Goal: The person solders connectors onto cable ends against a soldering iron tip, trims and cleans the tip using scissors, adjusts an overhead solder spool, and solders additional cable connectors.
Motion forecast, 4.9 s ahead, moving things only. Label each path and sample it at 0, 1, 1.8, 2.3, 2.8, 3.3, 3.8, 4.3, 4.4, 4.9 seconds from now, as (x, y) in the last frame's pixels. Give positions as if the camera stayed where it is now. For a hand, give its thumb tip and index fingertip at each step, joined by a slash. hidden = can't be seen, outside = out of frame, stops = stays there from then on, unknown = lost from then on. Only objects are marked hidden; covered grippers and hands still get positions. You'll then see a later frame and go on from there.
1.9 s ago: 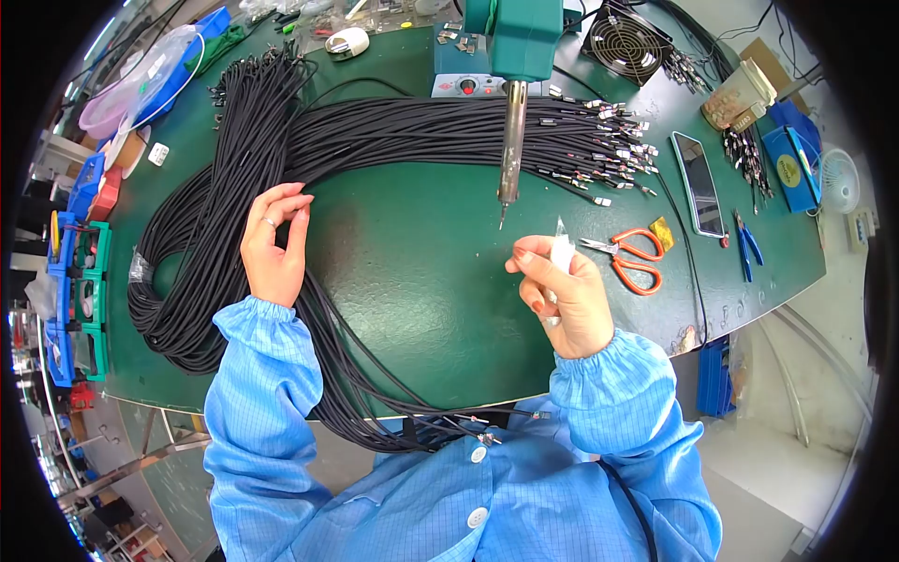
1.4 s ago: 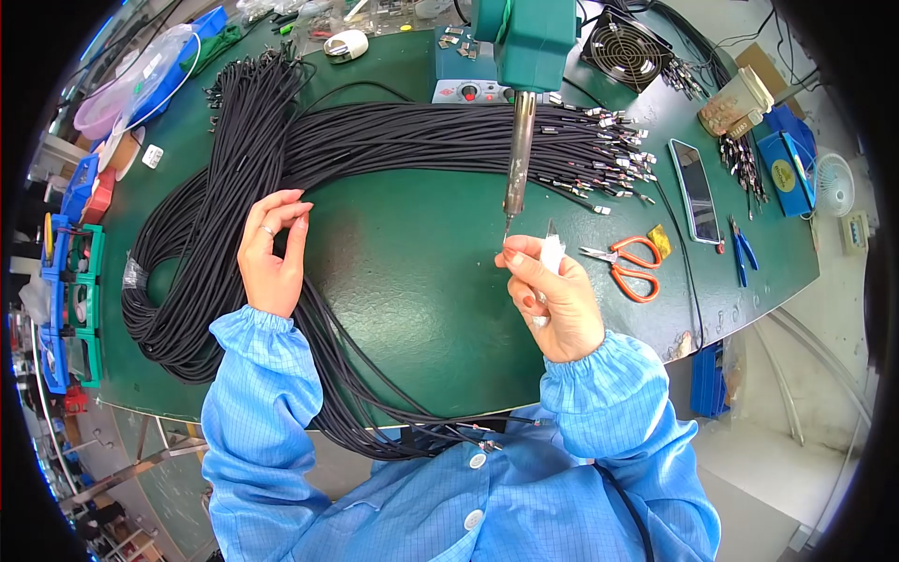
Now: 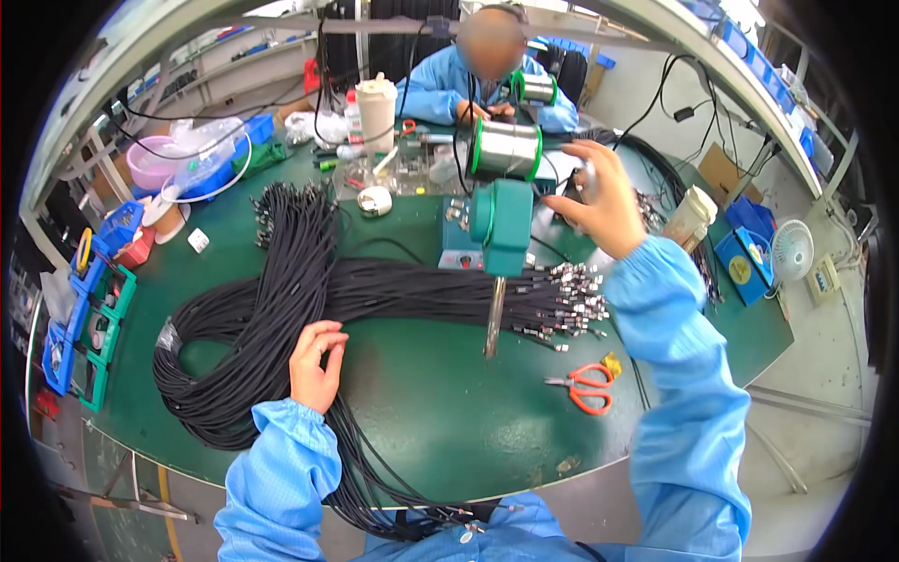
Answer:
small blade with white-wrapped handle: (589, 178) (543, 73) (619, 355) (609, 394) (640, 371) (586, 343) (582, 343) (593, 332) (597, 325) (593, 311)
bunch of black cables with metal connectors: (357, 471) (357, 471) (357, 471) (332, 454) (289, 473) (299, 449) stops
small bunch of black cables with metal connectors: hidden hidden hidden hidden hidden hidden (398, 329) (407, 369) (412, 386) (463, 430)
left hand: (340, 349)/(344, 342) (340, 351)/(344, 343) (348, 353)/(354, 345) (407, 533)/(397, 525) outside/(338, 544) (383, 334)/(391, 314) (375, 338)/(389, 321) (394, 378)/(408, 363) (405, 393)/(420, 379) (448, 439)/(471, 424)
right hand: (559, 201)/(570, 158) (512, 82)/(512, 86) (610, 364)/(607, 348) (602, 399)/(602, 392) (630, 377)/(629, 370) (571, 343)/(568, 337) (568, 343)/(566, 338) (579, 330)/(577, 326) (579, 327)/(579, 322) (551, 340)/(567, 303)

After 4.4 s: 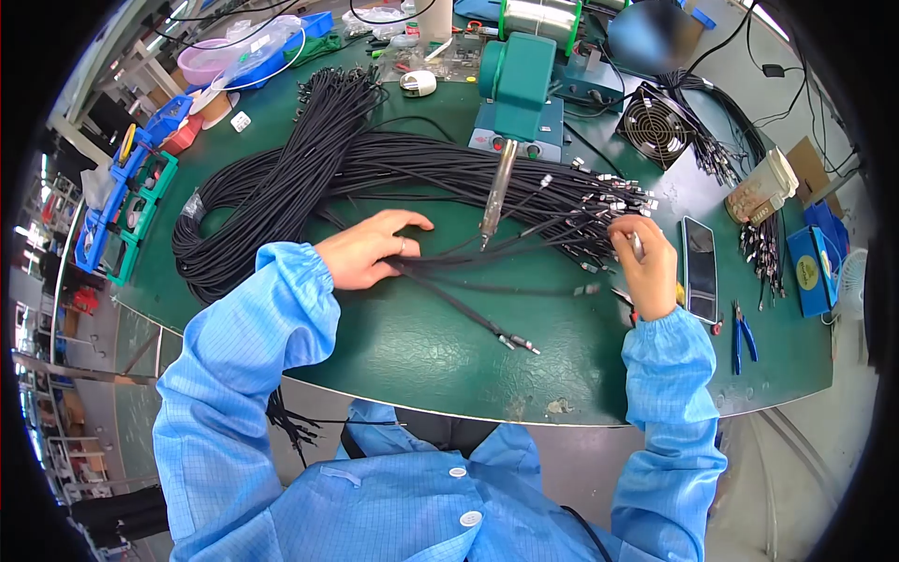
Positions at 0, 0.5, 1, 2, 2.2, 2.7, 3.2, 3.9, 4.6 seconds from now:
small blade with white-wrapped handle: (636, 244) (635, 229) (634, 216) (479, 440) (455, 402) (542, 416) (502, 402) (462, 383) (531, 240)
small bunch of black cables with metal connectors: (403, 261) (445, 325) (467, 351) (397, 375) (392, 378) (412, 383) (420, 392) (414, 366) (458, 266)
left hand: (394, 269)/(413, 255) (426, 331)/(454, 318) (449, 351)/(465, 342) (394, 394)/(386, 392) (393, 393)/(392, 388) (411, 407)/(413, 396) (429, 408)/(433, 395) (440, 383)/(435, 380) (477, 289)/(474, 275)
right hand: (614, 241)/(614, 234) (577, 247)/(607, 211) (622, 245)/(634, 215) (490, 412)/(475, 368) (466, 397)/(456, 357) (491, 396)/(498, 365) (473, 374)/(475, 351) (443, 365)/(445, 320) (495, 242)/(494, 248)

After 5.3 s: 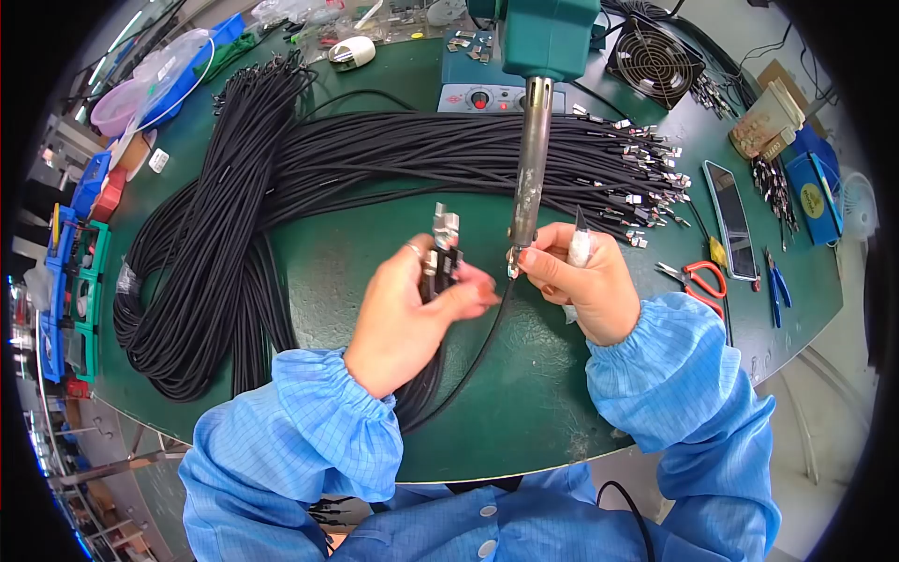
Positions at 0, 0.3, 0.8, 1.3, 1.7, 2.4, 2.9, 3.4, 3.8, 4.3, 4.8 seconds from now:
small blade with white-wrapped handle: (579, 247) (582, 256) (574, 256) (569, 254) (573, 252) (560, 267) (569, 258) (566, 260) (562, 255) (560, 263) (554, 267)
small bunch of black cables with metal connectors: (438, 274) (455, 285) (451, 284) (454, 284) (452, 284) (462, 293) (456, 288) (456, 285) (454, 284) (445, 274) (453, 279)
left hand: (491, 297)/(471, 269) (512, 309)/(489, 291) (504, 310)/(486, 303) (498, 306)/(496, 297) (497, 306)/(495, 297) (500, 324)/(498, 286) (490, 324)/(485, 277) (491, 307)/(484, 272) (492, 308)/(483, 275) (487, 300)/(472, 267) (492, 308)/(476, 271)
right hand: (523, 256)/(520, 259) (524, 265)/(520, 262) (522, 262)/(520, 259) (526, 257)/(529, 268) (525, 260)/(525, 264) (511, 284)/(504, 277) (516, 275)/(516, 269) (514, 270)/(517, 270) (515, 264)/(525, 282) (511, 278)/(513, 286) (510, 292)/(511, 291)

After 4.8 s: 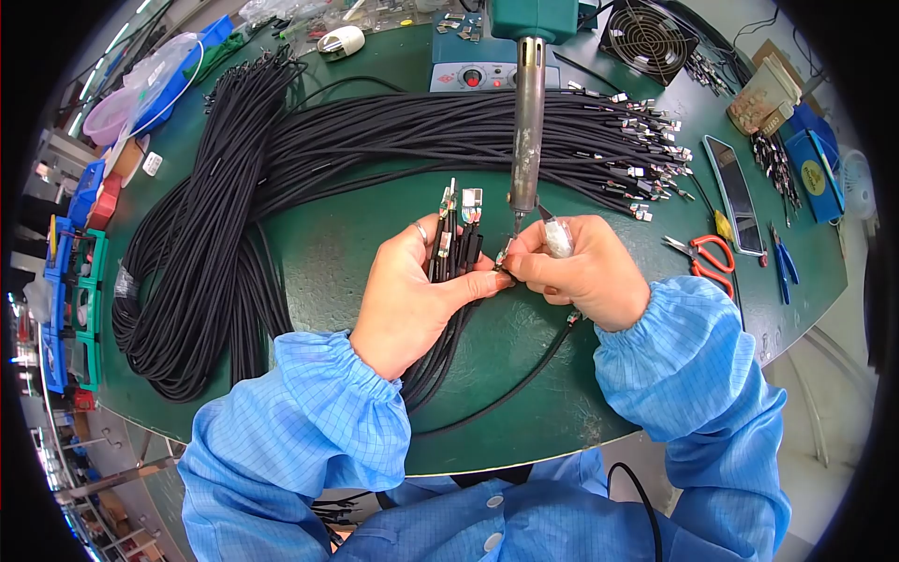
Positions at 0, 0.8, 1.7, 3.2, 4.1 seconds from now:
small blade with white-wrapped handle: (558, 239) (570, 227) (591, 206) (575, 224) (561, 221)
small bunch of black cables with metal connectors: (452, 256) (436, 244) (457, 254) stops
left hand: (494, 284)/(476, 247) (483, 264)/(463, 241) (500, 282)/(487, 252) (510, 280)/(494, 267) (500, 271)/(500, 276)
right hand: (513, 267)/(514, 266) (522, 248)/(524, 248) (540, 213)/(538, 217) (523, 233)/(517, 234) (521, 231)/(522, 238)

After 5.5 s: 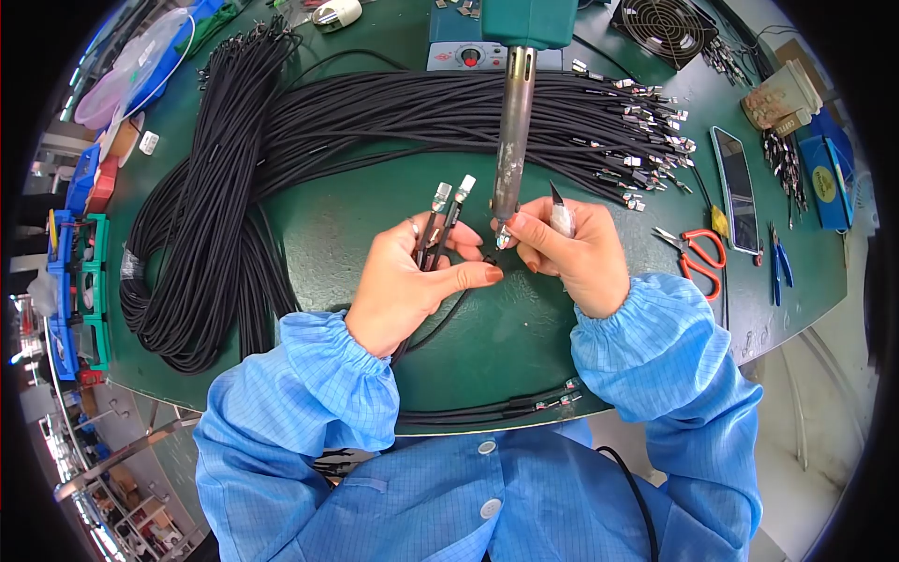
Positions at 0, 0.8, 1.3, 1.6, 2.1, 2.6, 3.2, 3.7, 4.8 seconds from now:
small blade with white-wrapped handle: (562, 219) (547, 218) (544, 219) (533, 235) (531, 288) (535, 289) (551, 209) (543, 221) (538, 223)
small bunch of black cables with metal connectors: (433, 244) (442, 253) (443, 256) (428, 242) (431, 243) (437, 252) (444, 263) (424, 244) (428, 248)
left hand: (478, 257)/(469, 242) (487, 263)/(475, 258) (486, 265)/(483, 263) (471, 249)/(469, 249) (474, 255)/(469, 254) unknown
right hand: (513, 224)/(509, 227) (507, 220)/(511, 236) (507, 223)/(511, 237) (509, 233)/(511, 256) (502, 253)/(503, 290) (508, 252)/(508, 288) (518, 216)/(517, 221) (507, 230)/(508, 236) (506, 232)/(502, 235)

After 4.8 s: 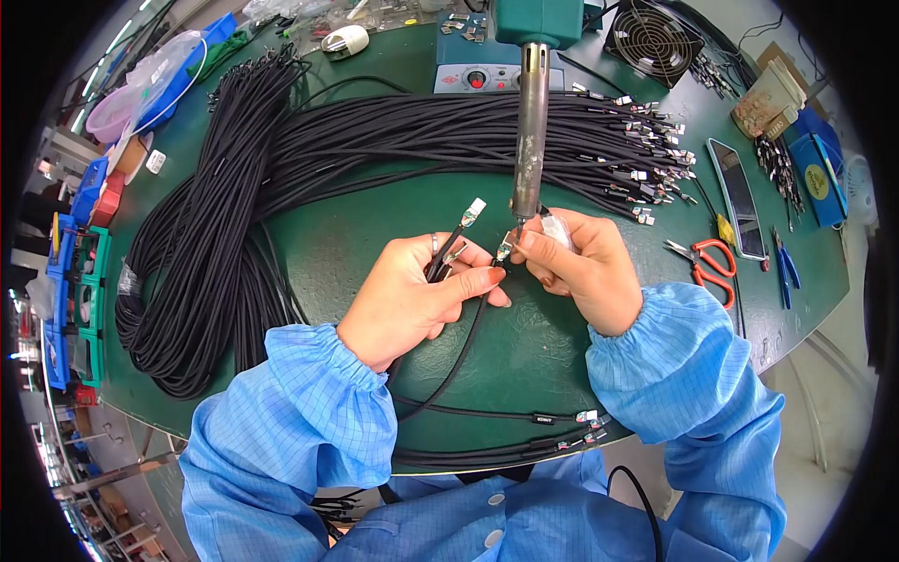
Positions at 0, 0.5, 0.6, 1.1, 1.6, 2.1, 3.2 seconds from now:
left hand: (495, 278)/(486, 275) (495, 279)/(487, 272) (496, 278)/(485, 273) (494, 278)/(485, 271) (501, 297)/(481, 270) (470, 263)/(473, 245) (487, 257)/(489, 256)

